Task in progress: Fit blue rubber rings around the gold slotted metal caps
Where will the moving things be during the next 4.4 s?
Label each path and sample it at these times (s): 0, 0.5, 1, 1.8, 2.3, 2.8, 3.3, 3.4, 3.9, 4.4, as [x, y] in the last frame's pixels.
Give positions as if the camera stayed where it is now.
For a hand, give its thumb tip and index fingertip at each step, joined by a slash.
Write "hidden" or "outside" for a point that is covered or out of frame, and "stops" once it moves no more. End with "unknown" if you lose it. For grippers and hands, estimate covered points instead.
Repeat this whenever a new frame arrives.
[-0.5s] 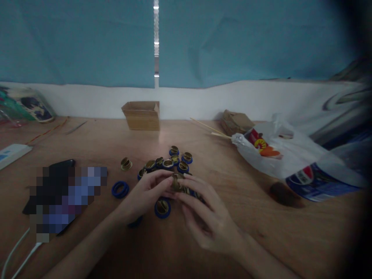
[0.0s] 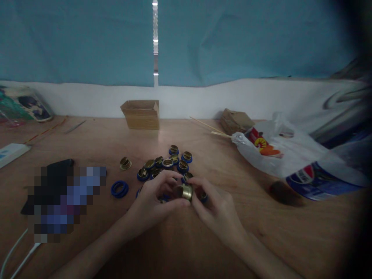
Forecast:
gold slotted metal cap: [186, 192] [182, 184] [184, 189] [179, 184] [175, 178] [175, 178] [140, 164] [125, 165] [114, 175] [109, 176]
left hand: [188, 203]/[185, 182] [183, 191]/[182, 179] [183, 196]/[184, 183] [173, 178]/[183, 176] [173, 175]/[182, 174] [172, 174]/[183, 174] [136, 158]/[144, 161] [123, 158]/[131, 162] [113, 170]/[119, 176] [110, 172]/[114, 176]
right hand: [191, 192]/[187, 186] [190, 192]/[185, 186] [189, 187]/[192, 209] [196, 175]/[188, 179] [193, 177]/[183, 176] [189, 179]/[179, 176] [194, 177]/[183, 176] [193, 177]/[184, 177] [192, 179]/[184, 181] [192, 179]/[185, 182]

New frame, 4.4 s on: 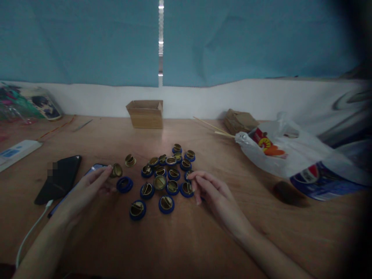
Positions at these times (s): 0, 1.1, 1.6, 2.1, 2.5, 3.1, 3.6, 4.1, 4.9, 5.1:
gold slotted metal cap: [160, 182] [160, 182] [160, 182] [160, 184] [189, 177] [189, 182] [189, 182] [188, 187] [181, 177] [183, 179]
blue rubber ring: [160, 185] [160, 185] [160, 185] [168, 183] [176, 181] [188, 177] [189, 177] [188, 182] [180, 173] [181, 176]
left hand: [116, 167]/[120, 172] [125, 166]/[123, 164] [132, 164]/[127, 157] [161, 189]/[160, 178] [184, 178]/[185, 167] [193, 194]/[199, 178] [191, 194]/[198, 176] [190, 198]/[198, 177] [186, 186]/[188, 171] [182, 183]/[184, 166]
right hand: [196, 176]/[189, 179] [195, 177]/[188, 180] [201, 171]/[195, 175] [201, 173]/[195, 177] [196, 181]/[193, 173] [195, 186]/[195, 174] [198, 186]/[196, 176] [199, 185]/[197, 184] [193, 190]/[188, 180] [200, 181]/[199, 170]

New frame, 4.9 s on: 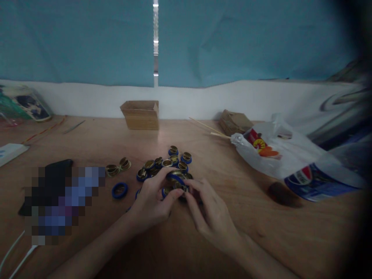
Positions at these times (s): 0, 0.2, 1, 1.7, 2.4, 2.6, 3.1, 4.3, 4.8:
gold slotted metal cap: [177, 183] [179, 185] [190, 179] [188, 183] [186, 189] [184, 182] [183, 190] stops
blue rubber ring: [176, 178] [177, 181] [135, 164] [118, 188] stops
left hand: [182, 191]/[184, 175] [179, 188]/[180, 170] [143, 162]/[141, 159] [119, 181]/[119, 184] [186, 184]/[190, 182] [180, 182]/[183, 172] [180, 184]/[184, 169] [177, 197]/[180, 197] [178, 196]/[177, 200]
right hand: [190, 194]/[185, 185] [197, 186]/[195, 174] [196, 174]/[201, 184] [191, 179]/[198, 187] [189, 198]/[186, 197] [188, 192]/[194, 179] [186, 196]/[187, 181] stops

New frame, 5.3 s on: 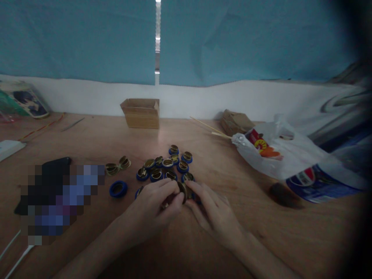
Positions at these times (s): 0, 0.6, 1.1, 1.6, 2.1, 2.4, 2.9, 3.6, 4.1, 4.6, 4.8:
gold slotted metal cap: [182, 191] [184, 191] [187, 185] [186, 186] [185, 186] [185, 186] [181, 190] [179, 206] [175, 203] [170, 196] [139, 157]
left hand: [179, 196]/[174, 207] [178, 192]/[170, 206] [153, 163]/[158, 167] [117, 177]/[115, 178] [116, 181]/[114, 182] [115, 183]/[113, 185] [121, 191]/[120, 183] [174, 215]/[180, 194] [180, 215]/[183, 199] [179, 198]/[174, 190] [149, 159]/[145, 159]
right hand: [189, 198]/[185, 184] [189, 199]/[186, 184] [190, 194]/[190, 178] [191, 193]/[189, 177] [190, 193]/[189, 178] [190, 194]/[188, 178] [186, 200]/[186, 183] [183, 215]/[177, 201] [183, 213]/[176, 191] [184, 216]/[182, 200] [188, 210]/[183, 199]

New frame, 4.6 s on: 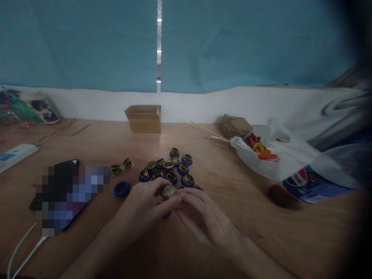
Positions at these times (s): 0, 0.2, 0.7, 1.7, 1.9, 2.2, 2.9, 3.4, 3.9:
gold slotted metal cap: [169, 193] [142, 158] [138, 155] [138, 159] stops
gold slotted metal cap: [144, 174] [144, 174] [144, 174] [144, 172] [172, 181] [189, 184] [182, 187] [182, 190] [182, 194]
blue rubber ring: [144, 177] [144, 177] [144, 177] [146, 175] [175, 181] [191, 182] [181, 180] [181, 182] [181, 186]
left hand: [177, 195]/[173, 189] [150, 160]/[147, 160] [147, 159]/[139, 158] [144, 168]/[141, 174] [164, 178]/[163, 185] [182, 188]/[179, 186] [184, 196]/[176, 184] [185, 201]/[176, 190] [190, 210]/[187, 184]
right hand: [182, 212]/[179, 196] [186, 207]/[181, 196] [191, 199]/[183, 195] [189, 196]/[183, 196] [184, 194]/[183, 194] [192, 188]/[188, 193] [191, 195]/[188, 177] [192, 193]/[188, 181] [191, 190]/[189, 188]

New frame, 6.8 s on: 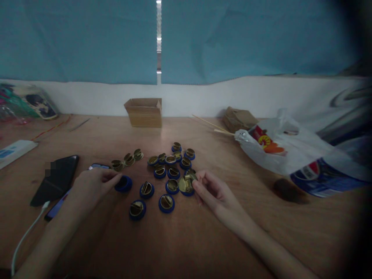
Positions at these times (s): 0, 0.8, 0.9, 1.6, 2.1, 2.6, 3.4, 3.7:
gold slotted metal cap: [186, 184] [190, 191] [189, 188] [190, 184] [104, 139] [104, 142] stops
left hand: [122, 173]/[120, 178] [191, 184]/[194, 175] [190, 185]/[194, 174] [193, 189]/[196, 179] [115, 135]/[115, 129] stops
right hand: [193, 180]/[200, 190] [184, 197]/[198, 199] [185, 195]/[198, 198] [191, 189]/[204, 204] [187, 171]/[179, 174] [126, 171]/[124, 172] [120, 177]/[120, 178] [132, 162]/[132, 167]

